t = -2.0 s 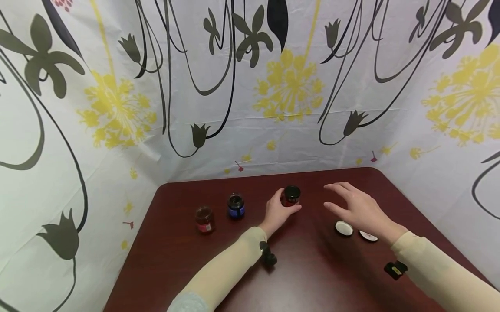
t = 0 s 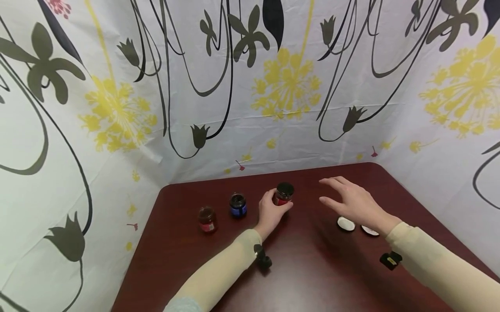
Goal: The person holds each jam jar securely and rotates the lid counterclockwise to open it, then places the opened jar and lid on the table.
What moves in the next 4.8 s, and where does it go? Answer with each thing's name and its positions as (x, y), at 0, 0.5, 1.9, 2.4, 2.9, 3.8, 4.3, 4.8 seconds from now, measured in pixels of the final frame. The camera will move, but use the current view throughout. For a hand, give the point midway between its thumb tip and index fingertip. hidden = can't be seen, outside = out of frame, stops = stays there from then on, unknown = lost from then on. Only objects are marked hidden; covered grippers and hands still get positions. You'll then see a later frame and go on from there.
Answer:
glass jam jar with red label: (283, 196) (282, 199) (279, 203) (278, 204) (281, 207) (287, 210) (290, 215) (291, 217)
black jar lid with white inside: (285, 188) (285, 191) (285, 194) (284, 195) (288, 198) (297, 202) (299, 208) (300, 210)
left hand: (291, 195) (291, 199) (288, 204) (287, 206) (289, 209) (296, 214) (299, 217) (301, 220)
right hand: (326, 191) (323, 191) (312, 186) (308, 185) (304, 186) (299, 198) (301, 203) (301, 205)

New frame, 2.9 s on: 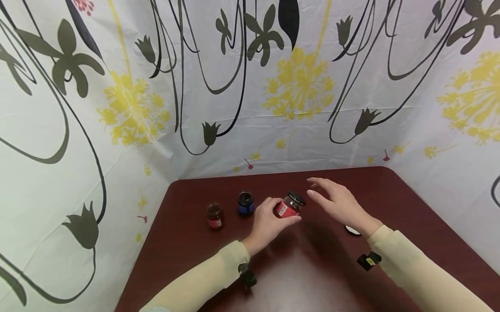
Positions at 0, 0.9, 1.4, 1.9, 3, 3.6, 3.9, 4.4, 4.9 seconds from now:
glass jam jar with red label: (289, 207) (295, 211) (298, 215) (299, 218) stops
black jar lid with white inside: (297, 198) (305, 203) (307, 208) stops
left hand: (297, 209) (304, 215) (306, 218) (309, 221) stops
right hand: (313, 187) (308, 199) (309, 204) stops

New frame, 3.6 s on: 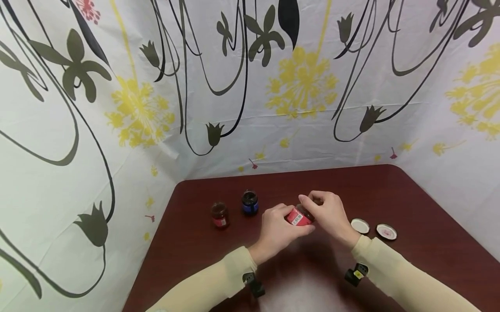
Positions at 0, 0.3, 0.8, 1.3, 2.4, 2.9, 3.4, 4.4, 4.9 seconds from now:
glass jam jar with red label: (300, 217) (301, 216) (302, 217) (302, 218) (300, 223) (298, 225) (297, 227) (292, 231) (293, 231)
black jar lid with white inside: (309, 208) (310, 208) (311, 208) (311, 209) (309, 215) (308, 216) (307, 218) (301, 222) (302, 222)
left hand: (312, 222) (314, 222) (315, 222) (314, 222) (313, 227) (310, 230) (310, 231) (305, 235) (306, 234)
right hand: (309, 204) (310, 204) (311, 203) (311, 204) (309, 208) (305, 211) (304, 212) (299, 216) (301, 215)

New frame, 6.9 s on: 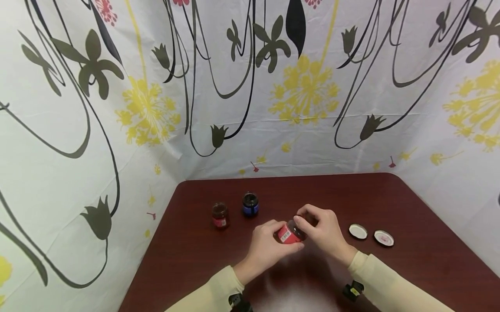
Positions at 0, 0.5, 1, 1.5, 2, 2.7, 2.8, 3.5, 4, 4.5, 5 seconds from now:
glass jam jar with red label: (291, 233) (287, 234) (278, 232) (276, 230) (274, 231) (271, 231) (270, 231) (266, 230) (259, 228) (253, 225) (249, 224)
black jar lid with white inside: (301, 224) (298, 226) (310, 208) (310, 207) (312, 208) (316, 208) (316, 208) (321, 210) (319, 212) (320, 219) (323, 227)
left hand: (303, 238) (300, 238) (288, 234) (285, 233) (283, 233) (280, 232) (279, 232) (274, 231) (267, 228) (262, 225) (258, 224)
right hand: (301, 219) (299, 218) (311, 205) (311, 204) (313, 205) (317, 205) (318, 205) (326, 210) (325, 215) (327, 225) (330, 234)

